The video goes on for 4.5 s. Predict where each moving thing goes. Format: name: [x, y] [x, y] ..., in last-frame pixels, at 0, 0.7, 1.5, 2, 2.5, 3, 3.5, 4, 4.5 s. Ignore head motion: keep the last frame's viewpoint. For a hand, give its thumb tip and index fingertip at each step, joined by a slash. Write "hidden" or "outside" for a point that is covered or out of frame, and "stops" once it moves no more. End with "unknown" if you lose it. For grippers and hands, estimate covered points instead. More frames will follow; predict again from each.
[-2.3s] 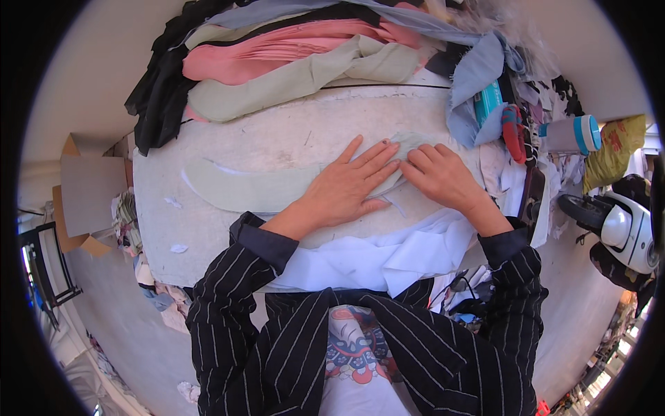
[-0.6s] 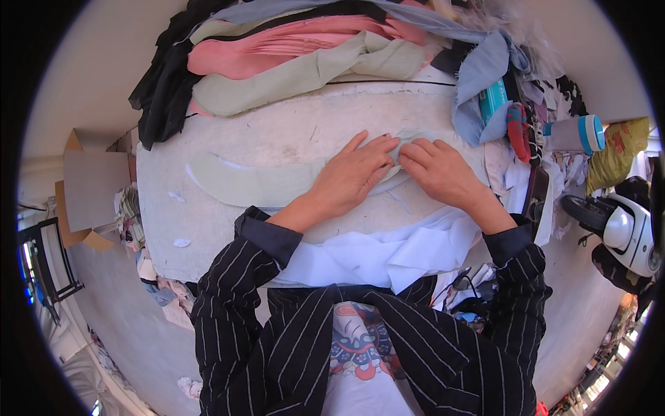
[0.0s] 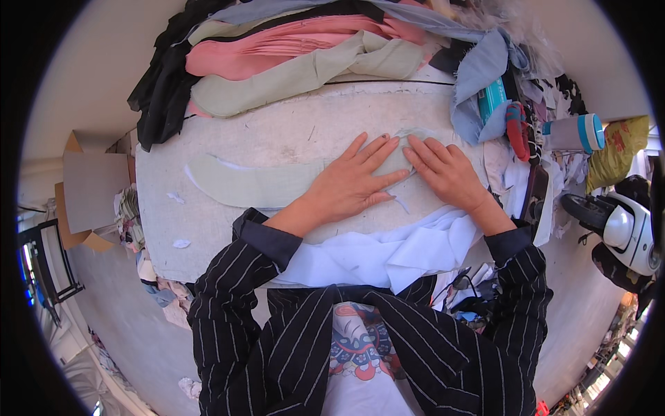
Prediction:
pale green curved fabric strip: [299, 184] [299, 184] [299, 184] [299, 184] [299, 184] [299, 184] [299, 184] [291, 171] [292, 166]
left hand: [389, 199]/[408, 173] [390, 204]/[408, 172] [397, 208]/[414, 176] [381, 175]/[392, 135] [268, 174]/[262, 142] [255, 179]/[233, 145] [199, 196]/[179, 177] [216, 169]/[208, 175] [218, 163]/[214, 170]
right hand: [425, 171]/[412, 150] [441, 172]/[427, 156] [418, 191]/[413, 141] [418, 163]/[406, 109] [353, 185]/[327, 150] [401, 162]/[388, 122] [404, 155]/[389, 114] [291, 188]/[280, 178] [292, 192]/[278, 178]

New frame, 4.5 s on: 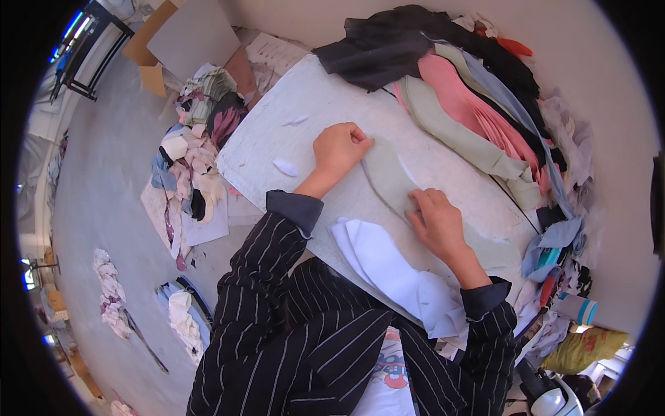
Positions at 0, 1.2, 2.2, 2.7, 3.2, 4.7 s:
pale green curved fabric strip: [410, 196] [425, 210] stops
white sheer interfacing strip: [400, 277] [400, 277] [403, 275] [415, 294] [414, 290] [411, 279]
left hand: [370, 143]/[358, 142] [379, 186]/[390, 150] [351, 229]/[362, 211] [380, 260]/[386, 257] [360, 244]/[356, 247] [361, 237]/[357, 247]
right hand: [410, 216]/[412, 199] [412, 224]/[413, 202] [407, 252]/[404, 253] [413, 265]/[412, 253] [457, 290]/[458, 286] [416, 247]/[414, 248]

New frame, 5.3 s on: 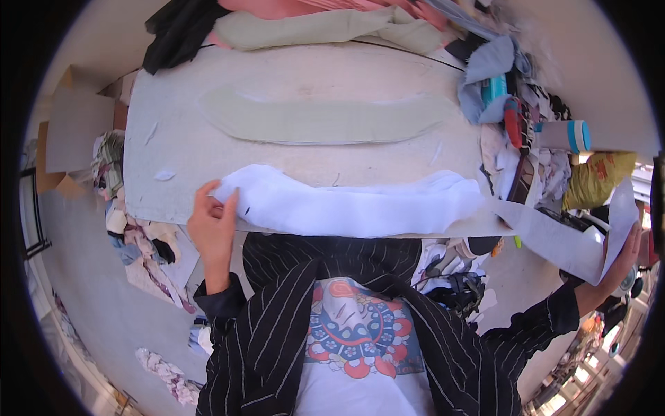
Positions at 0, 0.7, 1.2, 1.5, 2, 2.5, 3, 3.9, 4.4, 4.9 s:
white sheer interfacing strip: [566, 245] [371, 186] [354, 179] [332, 168] [315, 133] [324, 135] [334, 138] [335, 135] [336, 137] [318, 129]
left hand: [230, 194]/[222, 193] [300, 147]/[307, 141] [246, 125]/[247, 120] [227, 123]/[233, 124] [216, 106]/[213, 115] [228, 97]/[215, 78] [257, 106]/[242, 74] [329, 139]/[328, 86] [357, 152]/[369, 110] [356, 154]/[368, 108]
right hand: [632, 224]/[631, 211] [407, 200]/[398, 181] [459, 220]/[452, 198] [458, 193]/[459, 187] [435, 141]/[436, 136] [429, 137]/[429, 128] [433, 133]/[434, 114] [430, 126]/[436, 101] [439, 123]/[451, 100] [402, 157]/[399, 110]

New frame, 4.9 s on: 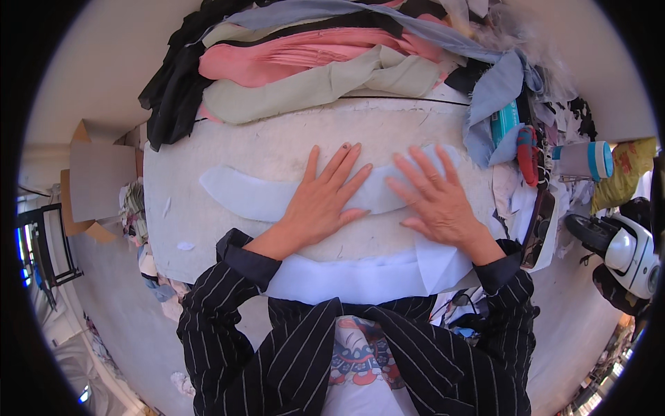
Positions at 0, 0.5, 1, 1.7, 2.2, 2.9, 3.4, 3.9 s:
pale green curved fabric strip: [314, 86] [314, 86] [314, 86] [272, 95] [282, 77] [311, 217] [315, 197] [319, 198]
left hand: [361, 215]/[368, 167] [362, 228]/[369, 173] [360, 211]/[363, 174] [212, 108]/[233, 107] [169, 85]/[176, 77] [219, 196]/[220, 191] [219, 179]/[218, 183] [218, 180]/[212, 180]
right hand: [406, 216]/[397, 171] [427, 202]/[422, 156] [324, 126]/[322, 118] [240, 92]/[237, 89] [262, 66]/[271, 57] [392, 237]/[403, 214] [385, 209]/[394, 187] [380, 195]/[386, 176]

